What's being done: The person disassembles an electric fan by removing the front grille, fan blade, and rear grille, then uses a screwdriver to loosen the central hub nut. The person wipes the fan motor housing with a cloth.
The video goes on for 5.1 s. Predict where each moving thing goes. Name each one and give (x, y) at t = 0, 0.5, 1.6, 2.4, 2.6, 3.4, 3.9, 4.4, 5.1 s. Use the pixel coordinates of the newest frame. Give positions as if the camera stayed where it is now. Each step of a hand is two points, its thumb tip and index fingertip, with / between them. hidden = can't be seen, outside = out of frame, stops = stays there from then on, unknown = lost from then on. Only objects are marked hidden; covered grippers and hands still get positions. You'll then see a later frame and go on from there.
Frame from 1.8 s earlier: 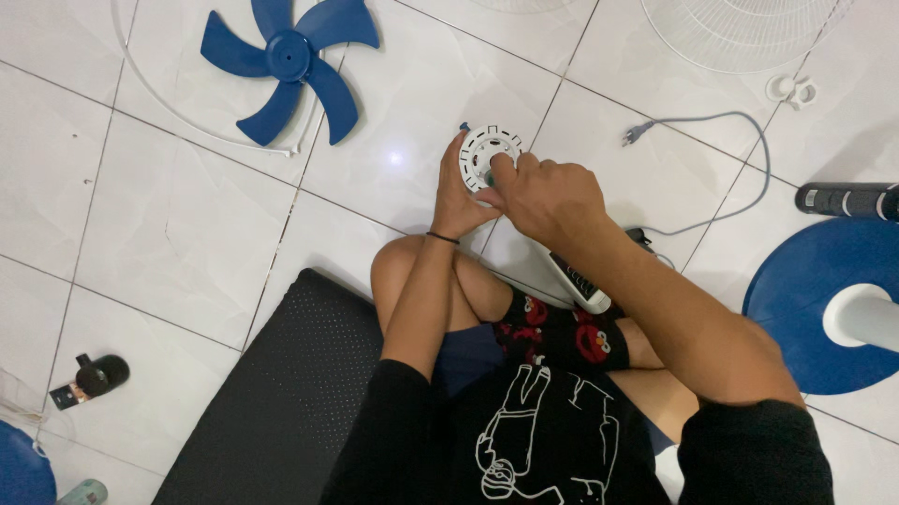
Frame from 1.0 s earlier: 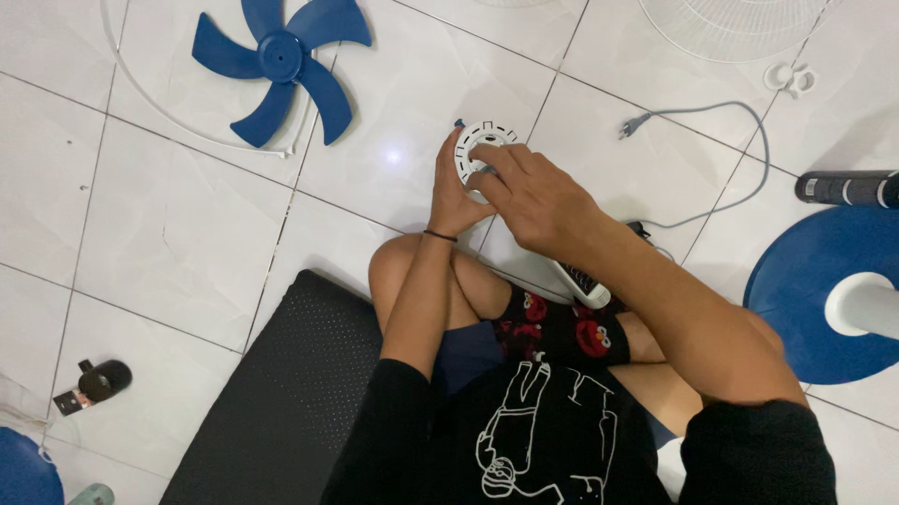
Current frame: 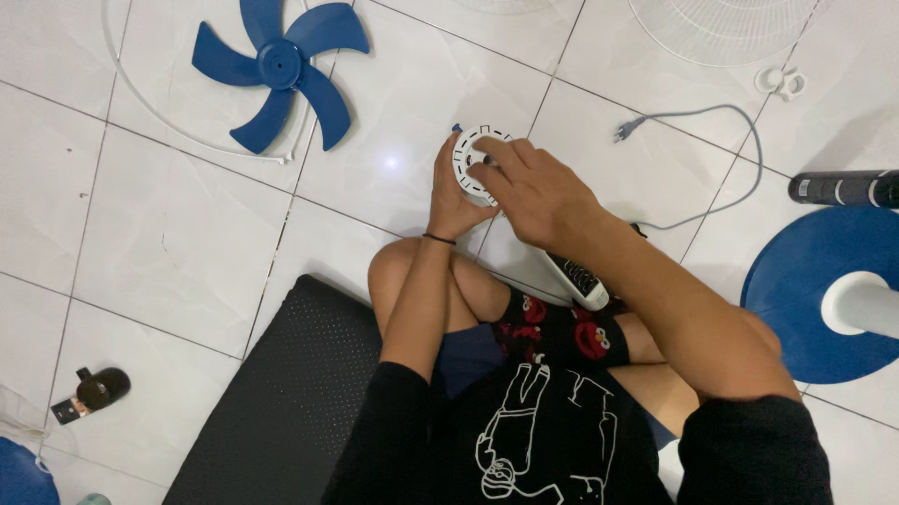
right hand: (500, 201)/(479, 170) (504, 203)/(484, 182) (510, 208)/(485, 173) (488, 197)/(517, 177) (501, 205)/(491, 167) (479, 188)/(493, 161) (472, 205)/(479, 177) (494, 197)/(484, 178) (488, 203)/(501, 172)

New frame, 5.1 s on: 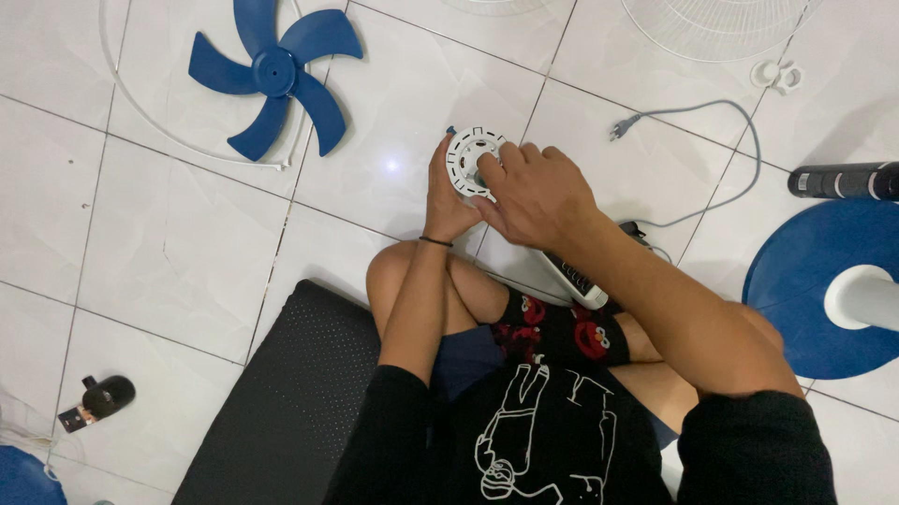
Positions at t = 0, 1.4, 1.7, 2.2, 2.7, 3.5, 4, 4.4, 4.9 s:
green-handled screwdriver: (482, 178) hidden hidden hidden hidden hidden hidden hidden (639, 192)
left hand: (502, 202)/(446, 137) (498, 192)/(447, 138) (498, 200)/(443, 141) (476, 182)/(441, 142) (488, 193)/(441, 142) (481, 185)/(439, 142) (483, 189)/(440, 145) (485, 191)/(439, 145) (489, 200)/(429, 166)
right hand: (484, 202)/(497, 172) (491, 200)/(492, 191) (491, 194)/(491, 188) (461, 217)/(466, 205) (479, 201)/(475, 189) (474, 214)/(481, 204) (471, 209)/(467, 193) (474, 214)/(477, 208) (621, 201)/(636, 194)

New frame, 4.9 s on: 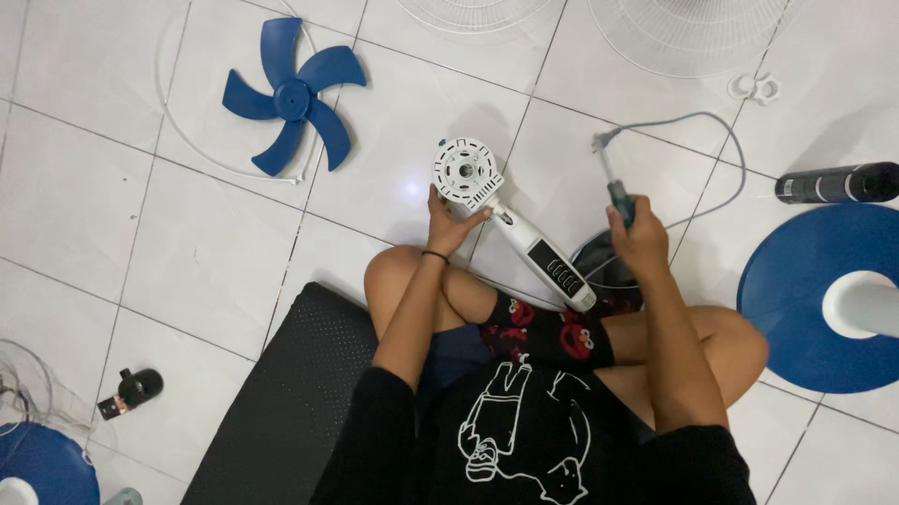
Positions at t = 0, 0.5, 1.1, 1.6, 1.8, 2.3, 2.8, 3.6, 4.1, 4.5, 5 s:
white fan motor housing with control column: (471, 177) (451, 162) (409, 143) (411, 134) (411, 132) (407, 131) (407, 134) (421, 158) (461, 168) (429, 159) (384, 174)
green-handled screwdriver: (617, 194) (607, 211) (713, 205) (703, 208) (715, 204) (720, 199) (712, 211) stops
gray and yellow cloth: (607, 262) (607, 262) (607, 262) (607, 262) (607, 262) (607, 262) (604, 234) (582, 207) (556, 209) (559, 192) (566, 216)
left hand: (488, 210)/(433, 181) (499, 193)/(489, 196) (466, 150)/(464, 149) (474, 140)/(464, 140) (474, 142)/(466, 145) (472, 151)/(467, 153) (474, 151)/(461, 146) (491, 189)/(483, 169) (501, 199)/(507, 183) (481, 186)/(487, 177) (446, 199)/(445, 187)
right hand: (610, 207)/(626, 201) (576, 223)/(588, 209) (670, 209)/(686, 215) (644, 224)/(668, 228) (636, 224)/(663, 222) (639, 233)/(657, 231) (594, 256)/(608, 246) (511, 229)/(516, 202) (514, 217)/(518, 195) (525, 202)/(527, 183) (532, 201)/(529, 190)

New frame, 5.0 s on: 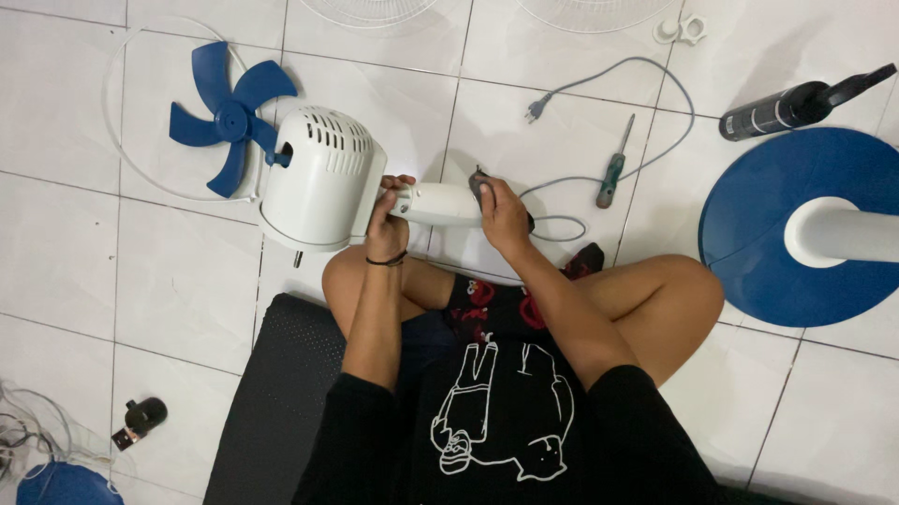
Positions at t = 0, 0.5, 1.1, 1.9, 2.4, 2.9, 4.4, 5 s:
white fan motor housing with control column: (326, 182) (317, 183) (293, 185) (257, 103) (138, 54) outside outside (351, 22)
gray and yellow cloth: (492, 194) (465, 198) (524, 207) (473, 182) (521, 90) outside outside (566, 5)
left hand: (392, 196)/(389, 185) (385, 193)/(382, 184) (362, 204)/(357, 193) (372, 145)/(340, 123) (324, 67)/(307, 18) outside outside (487, 36)/outside
right hand: (482, 185)/(479, 175) (440, 198)/(433, 178) (557, 197)/(557, 167) (438, 198)/(444, 151) (540, 43)/(550, 3) outside (715, 12)/outside (529, 67)/(511, 9)

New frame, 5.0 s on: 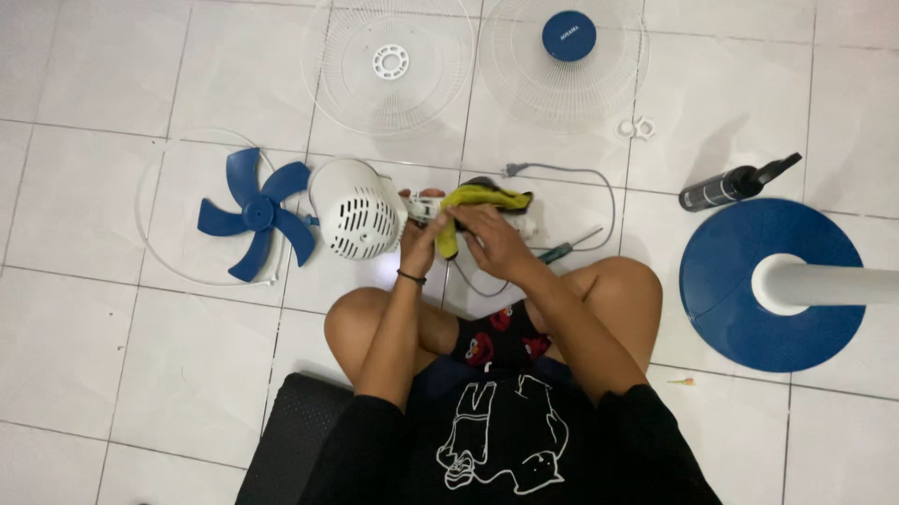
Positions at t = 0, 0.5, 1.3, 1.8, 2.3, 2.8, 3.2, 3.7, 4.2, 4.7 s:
white fan motor housing with control column: (360, 209) (345, 234) (347, 215) (359, 198) (320, 198) (345, 191) (352, 193) (326, 192) (317, 202) (312, 197)
gray and yellow cloth: (480, 205) (443, 210) (455, 194) (462, 184) (478, 194) (481, 194) (480, 194) (520, 239) (477, 203) (476, 196)
left hand: (445, 217)/(414, 189) (441, 221)/(407, 204) (450, 208)/(414, 189) (454, 196)/(429, 173) (385, 188)/(387, 163) (396, 190)/(401, 173) (405, 193)/(412, 180) (392, 188)/(388, 175) (391, 184)/(379, 178) (385, 179)/(376, 169)
right hand: (468, 235)/(452, 206) (545, 432)/(503, 421) (541, 353)/(507, 346) (452, 219)/(454, 172) (518, 203)/(517, 204) (446, 222)/(434, 196) (436, 221)/(425, 198) (474, 218)/(465, 197) (471, 214)/(466, 191) (472, 214)/(476, 178)

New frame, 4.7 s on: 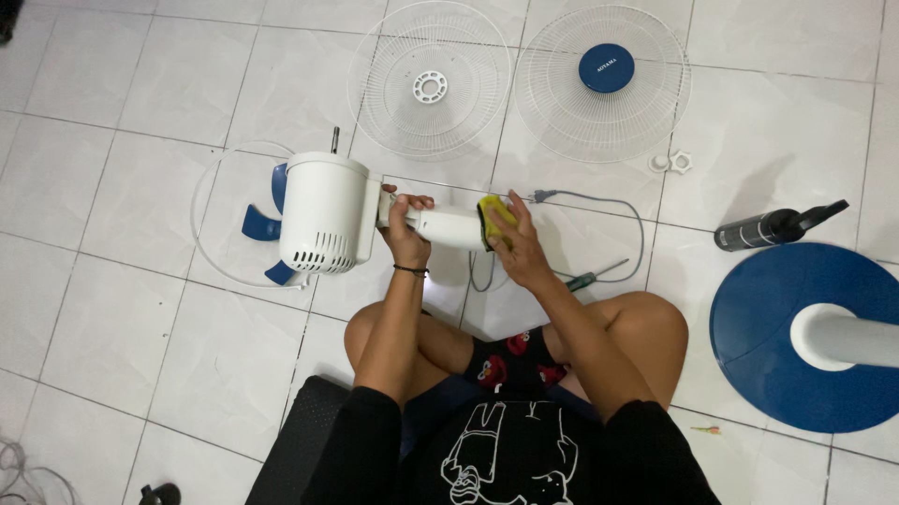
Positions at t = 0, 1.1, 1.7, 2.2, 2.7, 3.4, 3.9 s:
white fan motor housing with control column: (330, 213) (406, 227) (420, 182) (449, 189) (442, 184) (444, 201) (464, 169)
gray and yellow cloth: (493, 220) (484, 238) (493, 225) (490, 230) (494, 215) (519, 165) (481, 203)
left hand: (403, 199)/(395, 188) (394, 286)/(351, 213) (422, 217)/(377, 171) (444, 226)/(409, 180) (445, 229)/(405, 173) (465, 235)/(419, 172) (465, 230)/(423, 173)
right hand: (488, 239)/(495, 202) (473, 259)/(490, 222) (504, 230)/(511, 218) (497, 241)/(485, 232) (503, 218)/(486, 213) (465, 206)/(463, 162) (447, 249)/(438, 210)

